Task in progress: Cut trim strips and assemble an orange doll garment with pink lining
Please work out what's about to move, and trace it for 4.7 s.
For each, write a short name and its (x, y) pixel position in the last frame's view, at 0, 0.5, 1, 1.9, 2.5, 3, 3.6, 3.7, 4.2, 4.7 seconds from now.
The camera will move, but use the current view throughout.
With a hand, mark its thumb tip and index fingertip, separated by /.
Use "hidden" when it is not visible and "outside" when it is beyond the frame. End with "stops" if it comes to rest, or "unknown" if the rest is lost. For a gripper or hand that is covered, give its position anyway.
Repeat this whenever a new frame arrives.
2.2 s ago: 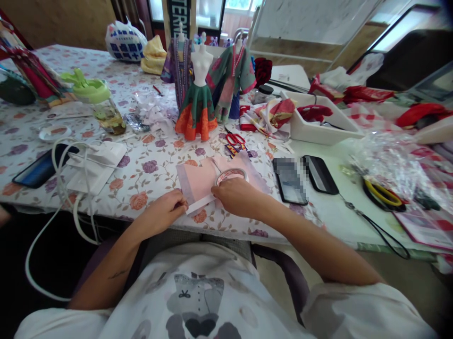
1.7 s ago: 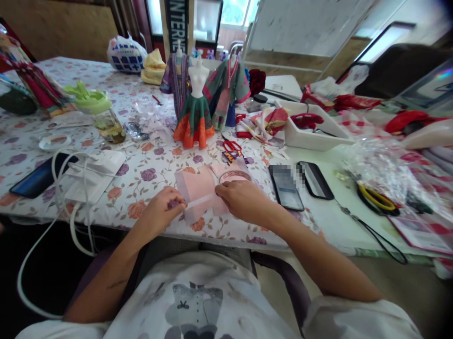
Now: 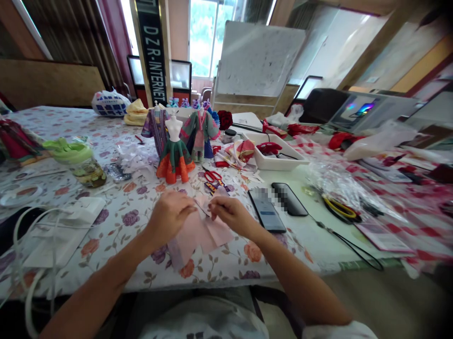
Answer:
red-handled scissors: (212, 177) (212, 177) (212, 177) (222, 196) (213, 203) (218, 198) (213, 204) (213, 203) (212, 227) (211, 228)
roll of white tape: (220, 198) (225, 195) (230, 161) (227, 168) stops
white tape strip: (201, 210) (175, 185) (176, 193) (183, 195) (186, 194) (200, 193) (194, 199) (191, 197) (186, 192) (189, 197)
left hand: (195, 205)/(193, 209) (176, 192)/(176, 184) (170, 192)/(174, 189) (174, 198)/(181, 186) (182, 206)/(193, 193) (195, 198)/(195, 199) (193, 201)/(192, 204) (189, 199)/(188, 201) (176, 197)/(184, 196) (179, 199)/(189, 200)
right hand: (213, 206)/(213, 216) (224, 205)/(221, 189) (223, 168)/(222, 163) (211, 197)/(212, 198) (197, 210)/(207, 208) (201, 201)/(209, 202) (197, 206)/(203, 204) (197, 206)/(203, 203) (206, 228)/(206, 240) (203, 231)/(208, 242)

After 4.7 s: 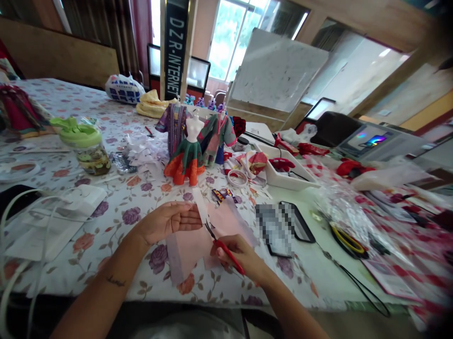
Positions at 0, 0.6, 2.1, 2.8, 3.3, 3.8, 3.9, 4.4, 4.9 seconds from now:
red-handled scissors: (221, 245) (219, 244) (219, 242) (217, 241) (216, 242) (216, 242) (215, 242) stops
left hand: (191, 207)/(200, 209) (189, 207)/(197, 208) (189, 207)/(198, 207) (197, 214)/(198, 209) stops
right hand: (214, 248)/(215, 260) (213, 248)/(215, 257) (210, 245)/(220, 255) (208, 245)/(221, 255) (208, 245)/(223, 256) (207, 247)/(221, 256) (207, 247)/(220, 256) (206, 245)/(219, 254) (207, 241)/(219, 253)

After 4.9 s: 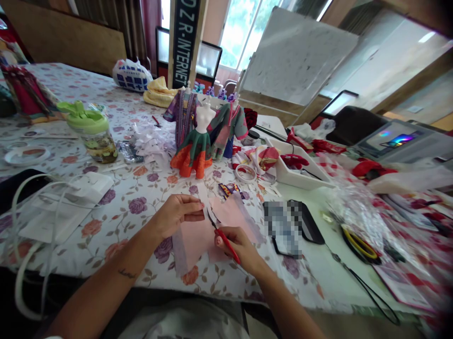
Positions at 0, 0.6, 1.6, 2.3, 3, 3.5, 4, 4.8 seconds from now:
left hand: (206, 205)/(204, 205) (206, 206)/(204, 207) (206, 208)/(205, 209) (206, 209)/(204, 210) (207, 210)/(205, 211) (207, 211)/(206, 212) stops

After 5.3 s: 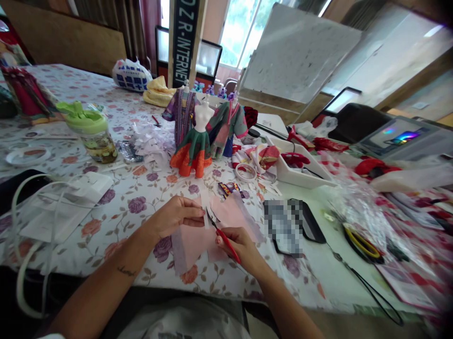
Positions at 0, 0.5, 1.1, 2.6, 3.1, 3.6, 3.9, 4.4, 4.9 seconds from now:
left hand: (207, 213)/(205, 214) (201, 199)/(206, 213) (206, 209)/(203, 208) (205, 213)/(202, 214) (205, 214)/(202, 214) (204, 214)/(202, 215) (205, 214)/(203, 215) (197, 197)/(196, 209) (198, 197)/(203, 207)

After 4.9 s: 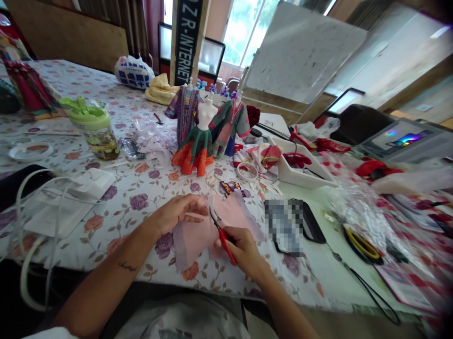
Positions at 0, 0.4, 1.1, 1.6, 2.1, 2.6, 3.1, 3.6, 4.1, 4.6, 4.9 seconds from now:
red-handled scissors: (222, 234) (222, 238) (221, 236) (230, 248) (224, 237) (222, 231) stops
white tape strip: (210, 212) (207, 212) (204, 201) (199, 200) (206, 217) (209, 219) (210, 220) (210, 221) (210, 223) stops
left hand: (201, 195)/(205, 205) (207, 209)/(206, 207) (206, 202)/(203, 202) (201, 194)/(197, 194) (207, 206)/(206, 205) (209, 207)/(208, 209) (210, 208)/(208, 210) (210, 209)/(209, 212) (210, 210)/(208, 213) (210, 212)/(208, 214) (210, 214)/(208, 216)
right hand: (213, 238)/(226, 249) (213, 241)/(225, 253) (211, 237)/(225, 249) (232, 253)/(222, 262) (221, 237)/(218, 255) (215, 230)/(222, 249) (214, 229)/(221, 246) (215, 230)/(222, 247) stops

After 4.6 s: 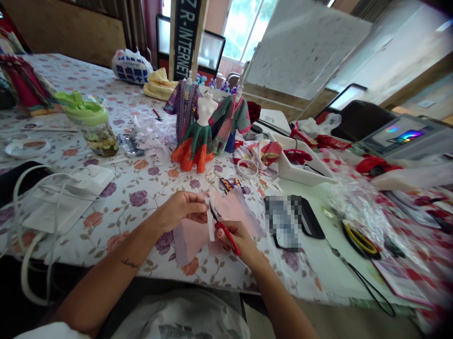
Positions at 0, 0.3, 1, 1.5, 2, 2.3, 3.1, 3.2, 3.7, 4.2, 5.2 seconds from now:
red-handled scissors: (222, 228) (222, 226) (222, 224) (222, 225) (227, 221) (233, 220) (223, 224) (222, 230) (250, 172) (229, 164) (234, 165)
white tape strip: (210, 219) (210, 222) (212, 223) (212, 223) (208, 231) (201, 194) (209, 174) (200, 170) (199, 167) (212, 174) (265, 158)
white tape strip: hidden hidden hidden hidden (213, 203) (213, 203) (207, 195) (206, 196) (209, 187) (215, 203) (213, 202)
left hand: (210, 208)/(208, 210) (211, 210)/(208, 212) (212, 210)/(209, 212) (211, 210)/(210, 212) (208, 214)/(207, 213) (200, 192)/(198, 190) (214, 205)/(203, 176) (209, 200)/(197, 173) (200, 193)/(195, 167) (203, 198)/(203, 172) (207, 200)/(205, 175)
right hand: (216, 229)/(223, 243) (216, 228)/(225, 242) (217, 227)/(223, 240) (216, 226)/(222, 240) (219, 220)/(224, 236) (233, 214)/(226, 235) (229, 214)/(211, 244) (228, 228)/(212, 251) (246, 181)/(249, 187) (230, 166)/(228, 166) (262, 170)/(260, 173)

